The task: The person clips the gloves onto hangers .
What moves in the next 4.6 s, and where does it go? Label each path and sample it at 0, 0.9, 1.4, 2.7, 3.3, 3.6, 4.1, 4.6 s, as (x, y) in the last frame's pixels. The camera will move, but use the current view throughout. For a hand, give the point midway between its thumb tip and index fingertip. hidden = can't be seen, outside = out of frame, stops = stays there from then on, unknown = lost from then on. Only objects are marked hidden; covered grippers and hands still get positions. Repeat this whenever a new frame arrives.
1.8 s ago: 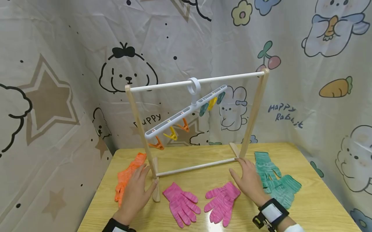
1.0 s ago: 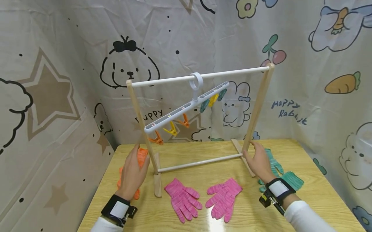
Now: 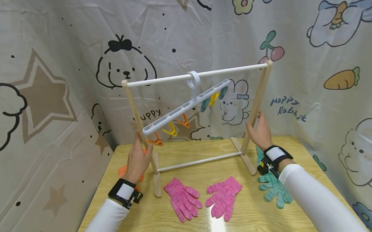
right hand: (247, 116) (242, 119) (243, 120) (243, 120) (243, 122) (243, 123) (244, 125) (244, 126)

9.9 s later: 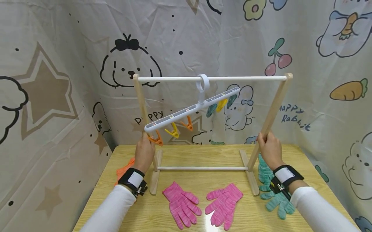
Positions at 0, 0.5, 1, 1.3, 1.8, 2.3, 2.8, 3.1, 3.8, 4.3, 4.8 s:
left hand: (149, 135) (149, 136) (149, 135) (148, 136) (150, 134) (150, 138) (150, 147) (149, 152) (160, 167) (166, 174) (168, 177)
right hand: (253, 135) (254, 135) (253, 135) (253, 135) (253, 134) (253, 138) (254, 148) (251, 158) (235, 175) (224, 180) (213, 182)

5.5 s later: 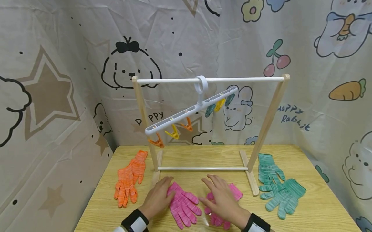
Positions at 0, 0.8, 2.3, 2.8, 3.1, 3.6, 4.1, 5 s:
pink knit glove: (183, 204) (183, 204) (178, 202) (176, 194) (175, 189) (172, 183) (171, 179) (163, 170)
left hand: (171, 182) (170, 189) (168, 183) (167, 178) (166, 174) (165, 171) (164, 168) (155, 161)
right hand: (196, 185) (190, 185) (188, 183) (188, 180) (185, 177) (181, 173) (178, 168) (170, 158)

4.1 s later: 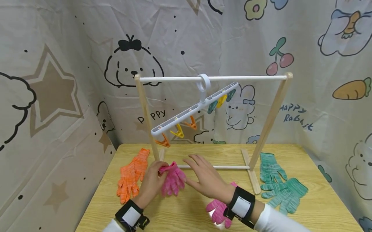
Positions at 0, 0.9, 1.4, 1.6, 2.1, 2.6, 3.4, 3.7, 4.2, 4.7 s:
pink knit glove: (173, 177) (165, 167) (161, 164) (160, 163) (159, 162) (159, 164) (160, 167) (162, 167) stops
left hand: (165, 166) (157, 159) (153, 155) (152, 154) (151, 152) (150, 153) (152, 155) (154, 154) (155, 153) (155, 151)
right hand: (179, 167) (172, 156) (166, 151) (166, 148) (159, 142) (153, 138) stops

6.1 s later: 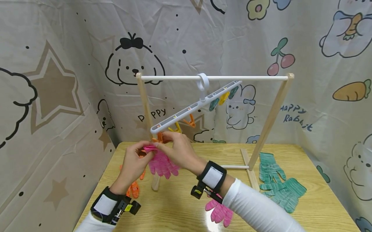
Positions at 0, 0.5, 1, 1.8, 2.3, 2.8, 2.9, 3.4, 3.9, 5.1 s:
left hand: (153, 147) (152, 145) (153, 147) (153, 154) (154, 161) (156, 166) (156, 167) (158, 171) (163, 176) (176, 180)
right hand: (151, 138) (157, 141) (163, 144) (171, 151) (177, 154) (181, 158) (182, 159) (185, 163) (191, 167) (210, 170)

